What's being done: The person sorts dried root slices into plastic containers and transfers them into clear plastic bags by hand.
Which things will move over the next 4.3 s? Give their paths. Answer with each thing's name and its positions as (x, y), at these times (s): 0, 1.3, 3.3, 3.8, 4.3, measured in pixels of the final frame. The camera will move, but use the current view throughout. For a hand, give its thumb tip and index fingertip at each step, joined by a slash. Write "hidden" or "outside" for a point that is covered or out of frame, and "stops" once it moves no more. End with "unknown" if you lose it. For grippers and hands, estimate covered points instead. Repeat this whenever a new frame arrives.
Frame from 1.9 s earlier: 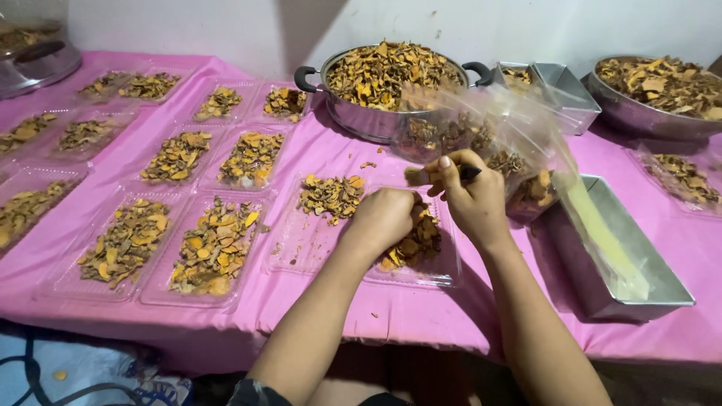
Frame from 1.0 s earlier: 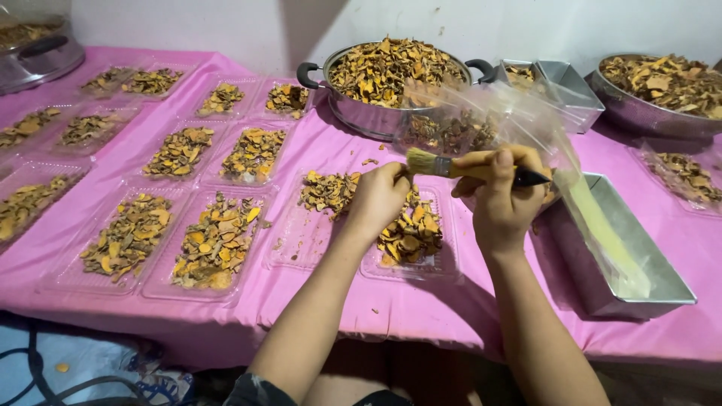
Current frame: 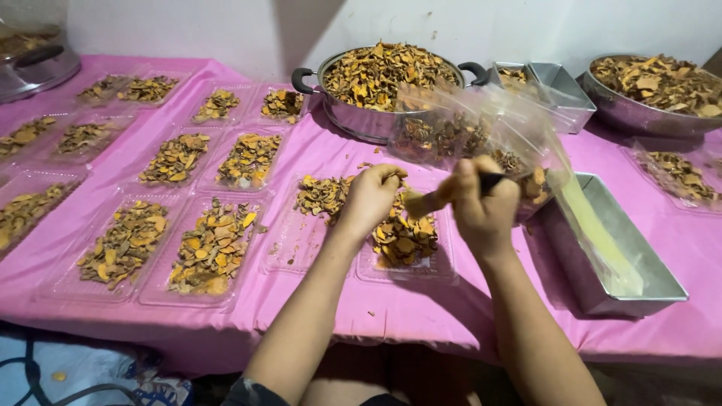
yellow-handled paintbrush: (453, 193) (453, 181) (452, 225) stops
clear plastic zip bag: hidden hidden hidden (623, 237) (676, 230)
dried root slice: (400, 175) (400, 198) hidden hidden hidden
left hand: (399, 182)/(411, 177) (385, 210)/(396, 201) unknown
right hand: (466, 164)/(448, 188) (461, 153)/(449, 173) (606, 235)/(615, 220) (645, 235)/(659, 237) (697, 208)/(701, 211)

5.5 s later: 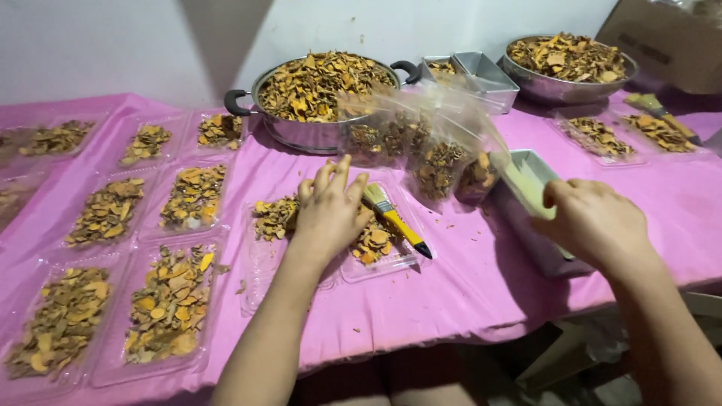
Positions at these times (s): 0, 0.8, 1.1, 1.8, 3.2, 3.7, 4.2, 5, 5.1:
clear plastic zip bag: hidden (548, 201) (558, 199) (419, 157) (354, 161) (331, 157) (342, 162) (372, 182) (370, 184)
left hand: (370, 215)/(364, 174) (356, 213)/(348, 189) (354, 211)/(346, 189) (440, 253)/(404, 161) (371, 201)/(347, 129) (351, 176)/(350, 182) (349, 190)/(340, 201) (385, 219)/(361, 138) (388, 229)/(364, 143)
right hand: (531, 219)/(549, 207) (541, 208)/(575, 197) (594, 180)/(594, 203) (471, 141)/(462, 135) (385, 162)/(377, 156) (365, 171)/(364, 171) (374, 171)/(385, 172) (372, 177)/(368, 157) (370, 187)/(363, 166)

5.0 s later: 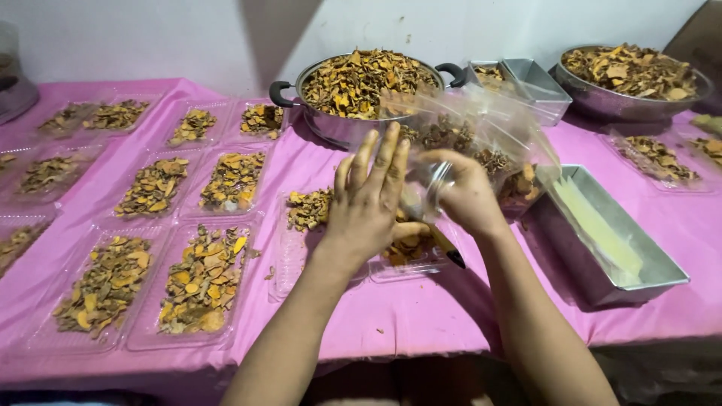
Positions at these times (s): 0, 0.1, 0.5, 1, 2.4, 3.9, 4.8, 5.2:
clear plastic zip bag: (413, 186) (411, 188) (395, 171) (367, 167) (301, 156) (323, 194) (333, 196) (339, 198)
clear plastic clamshell container: (363, 237) (363, 237) (363, 237) (363, 237) (394, 246) stops
handful of dried root slices: hidden hidden hidden hidden (333, 215) (377, 177) (362, 186) (364, 190)
left hand: (422, 225)/(408, 140) (424, 235)/(410, 145) (413, 207)/(384, 146) (383, 191)/(367, 147) (329, 166)/(292, 142) (345, 208)/(314, 166) (364, 214)/(332, 171) (368, 216)/(340, 172)
right hand: (413, 180)/(411, 159) (410, 190)/(405, 169) (426, 163)/(428, 147) (407, 172)/(396, 165) (312, 238)/(320, 212) (373, 153)/(372, 160) (371, 157)/(362, 171) (385, 151)/(368, 149)

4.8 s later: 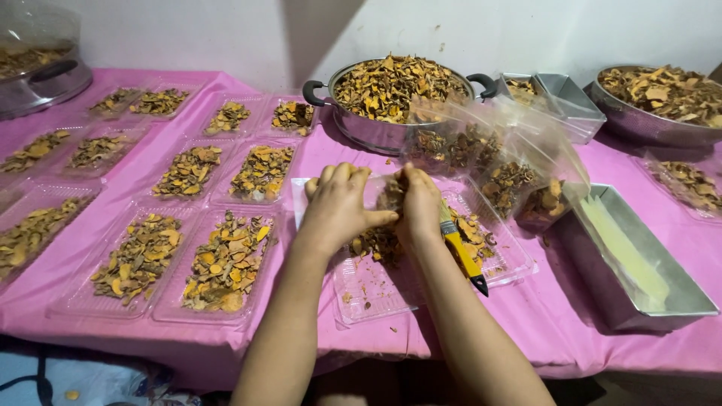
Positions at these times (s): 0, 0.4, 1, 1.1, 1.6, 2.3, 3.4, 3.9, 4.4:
clear plastic zip bag: (367, 198) (373, 201) (380, 203) (382, 201) (382, 194) (319, 156) (340, 188) (361, 207) (366, 200)
handful of dried root slices: (395, 192) (396, 196) (389, 206) (386, 206) (382, 201) (323, 173) hidden hidden hidden
handful of dried root slices: (378, 245) (378, 245) (378, 245) (378, 245) (378, 245) (357, 237) (385, 205) (408, 187) (390, 191)
left hand: (396, 219)/(367, 174) (400, 222)/(374, 176) (401, 227)/(378, 181) (401, 222)/(379, 176) (401, 211)/(383, 169) (316, 138)/(323, 140) (372, 189)/(348, 157) (384, 231)/(362, 184) (387, 219)/(363, 179)
right hand: (407, 164)/(397, 177) (420, 160)/(404, 156) (421, 143)/(405, 139) (433, 134)/(410, 129) (415, 110)/(396, 104) (353, 233)/(361, 208) (380, 182)/(385, 183) (415, 157)/(423, 166) (395, 161)/(406, 160)

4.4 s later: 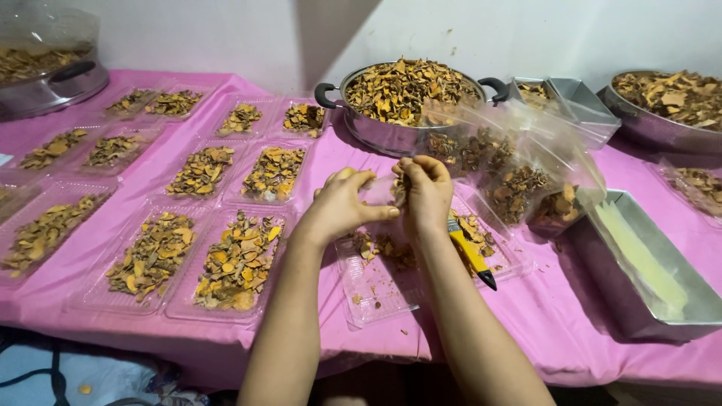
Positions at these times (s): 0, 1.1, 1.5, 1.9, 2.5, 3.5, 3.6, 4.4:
clear plastic zip bag: (376, 198) (370, 209) (375, 200) (375, 197) (356, 189) (370, 174) (370, 175) (342, 216)
handful of dried root slices: (400, 188) (389, 198) (381, 194) (378, 191) (357, 173) hidden hidden hidden
left hand: (397, 217)/(373, 177) (396, 232)/(377, 179) (393, 221)/(376, 170) (386, 221)/(374, 173) (380, 190)/(360, 137) (412, 194)/(361, 127) (408, 189)/(360, 127) (377, 190)/(357, 208)
right hand: (405, 160)/(416, 159) (418, 155)/(406, 149) (433, 127)/(396, 119) (400, 125)/(377, 115) (369, 158)/(364, 142) (356, 160)/(372, 187) (350, 160)/(368, 190) (367, 233)/(371, 207)

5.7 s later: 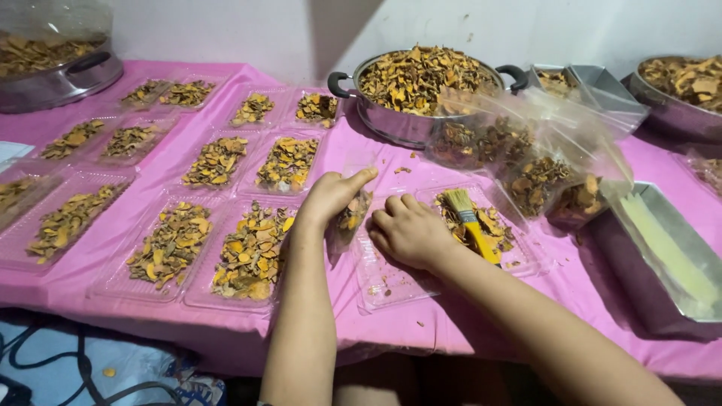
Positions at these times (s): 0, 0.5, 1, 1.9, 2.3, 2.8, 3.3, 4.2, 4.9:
clear plastic zip bag: (351, 212) (348, 203) (364, 186) (383, 194) (387, 195) (378, 185) (373, 173) (363, 207) (359, 209)
handful of dried root slices: (384, 231) (385, 229) (424, 163) (411, 174) (401, 187) (389, 179) hidden hidden hidden
left hand: (389, 176)/(358, 193) (385, 175)/(353, 170) (395, 202)/(360, 143) (407, 223)/(384, 160) (401, 220)/(382, 158) (399, 203)/(368, 146) (397, 181)/(364, 127) (382, 173)/(369, 196) (379, 179)/(364, 203)
right hand: (371, 238)/(378, 219) (373, 227)/(389, 225) (422, 142)/(417, 157) (411, 135)/(407, 151) (435, 117)/(423, 117) (414, 149)/(398, 132) (430, 139)/(415, 122) (389, 203)/(379, 189) (422, 236)/(398, 218)

